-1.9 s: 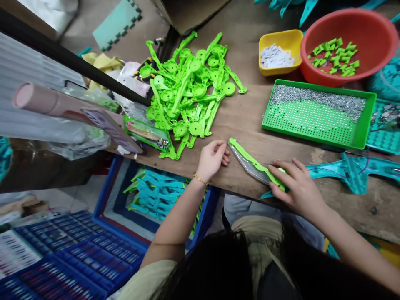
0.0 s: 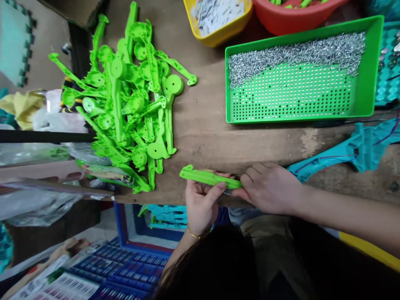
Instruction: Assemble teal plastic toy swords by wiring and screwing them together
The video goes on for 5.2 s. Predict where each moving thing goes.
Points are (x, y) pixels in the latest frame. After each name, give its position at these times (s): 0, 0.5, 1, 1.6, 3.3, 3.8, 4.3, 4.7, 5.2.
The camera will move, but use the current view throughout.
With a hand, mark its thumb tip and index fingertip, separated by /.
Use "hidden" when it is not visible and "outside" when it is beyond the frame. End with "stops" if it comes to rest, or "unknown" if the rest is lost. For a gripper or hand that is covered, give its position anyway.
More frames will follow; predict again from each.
green plastic arm cover: (222, 181) (214, 180) (222, 189) (220, 187) (263, 162) stops
left hand: (226, 182)/(212, 175) (195, 174)/(192, 170) (225, 193)/(219, 177) (208, 188)/(211, 177) outside outside unknown
right hand: (232, 192)/(248, 186) (209, 190)/(219, 181) (240, 199)/(243, 191) (239, 194)/(243, 193) unknown

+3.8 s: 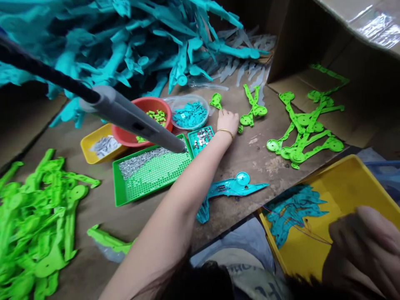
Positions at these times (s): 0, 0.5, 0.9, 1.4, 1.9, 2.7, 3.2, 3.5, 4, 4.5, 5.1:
green plastic arm half-shell: (221, 109) (252, 148) (245, 154) (256, 163) (255, 165) (250, 166) (250, 160) (250, 160) (250, 160) (250, 160) (249, 154)
thin wire with LED: hidden hidden (316, 185) (318, 197) (302, 195) (293, 201) (247, 175) (256, 165) (256, 164) (255, 158) (254, 150)
left hand: (236, 118)/(239, 121) (257, 126)/(253, 129) (257, 174)/(247, 159) (242, 174)/(247, 170) (243, 178)/(249, 174) (245, 179)/(248, 173) (255, 162)/(261, 171) (253, 163)/(257, 168) (252, 164)/(252, 166) (250, 156)/(250, 160) (253, 164)/(253, 162)

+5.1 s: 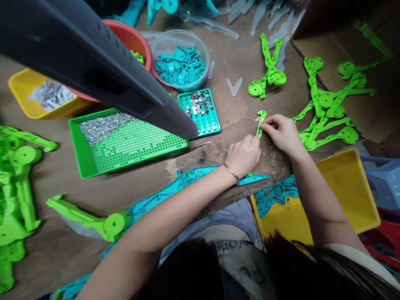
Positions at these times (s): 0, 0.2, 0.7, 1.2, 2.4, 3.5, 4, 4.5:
green plastic arm half-shell: (259, 133) (259, 133) (257, 134) (260, 145) (262, 144) (255, 142) (255, 143) (255, 146)
thin wire with LED: (259, 128) (259, 128) (259, 129) (253, 140) (254, 147) (249, 147) (251, 147) (248, 154)
left hand: (256, 146)/(255, 143) (258, 147)/(258, 141) (258, 148)/(257, 146) (247, 146)/(249, 142) (250, 151)/(253, 149) (244, 158)/(248, 151) (244, 161)/(246, 154) (242, 166)/(246, 158)
right hand: (262, 125)/(261, 126) (263, 126)/(262, 126) (262, 131)/(258, 131) (262, 138)/(257, 129) (259, 153)/(253, 151) (251, 150)/(250, 151) (257, 149)/(252, 146) (252, 157)/(250, 157)

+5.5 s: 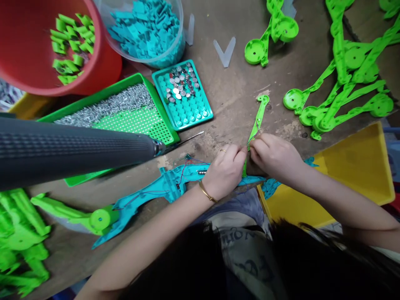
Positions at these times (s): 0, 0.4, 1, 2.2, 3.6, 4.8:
right hand: (252, 148)/(254, 151) (256, 157)/(249, 149) (254, 143)/(251, 143) (253, 153)/(249, 151) (251, 151)/(249, 151) (257, 141)/(255, 141)

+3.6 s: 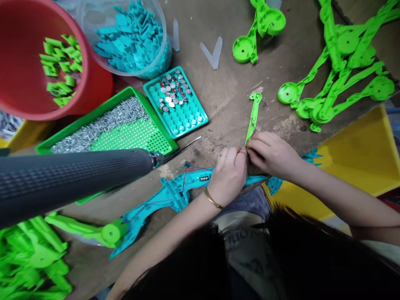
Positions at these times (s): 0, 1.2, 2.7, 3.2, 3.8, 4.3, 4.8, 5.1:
right hand: (250, 151)/(248, 150) (256, 140)/(253, 140) (256, 133)/(251, 129) (253, 148)/(250, 147) (252, 151)/(249, 149) (256, 152)/(248, 148) (250, 147)/(250, 146) (253, 152)/(247, 150)

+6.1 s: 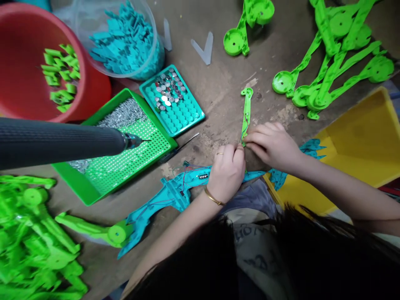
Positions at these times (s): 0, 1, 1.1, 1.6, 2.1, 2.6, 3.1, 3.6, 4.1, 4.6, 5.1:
thin wire with LED: (244, 136) (244, 137) (244, 136) (243, 140) (246, 140) (246, 140) (247, 140) (246, 144) (245, 139) stops
left hand: (243, 155)/(243, 150) (242, 155)/(242, 151) (242, 155)/(242, 150) (241, 154)/(242, 148) (246, 144)/(247, 144) (245, 145)/(246, 146) (244, 147)/(247, 147) (243, 155)/(243, 149) (240, 158)/(244, 148) stops
right hand: (247, 144)/(245, 143) (245, 143)/(245, 142) (246, 144)/(244, 143) (248, 144)/(248, 142) (251, 144)/(251, 144) (250, 147)/(247, 145) (253, 144)/(250, 144) (253, 146)/(247, 146) (250, 152)/(244, 148) stops

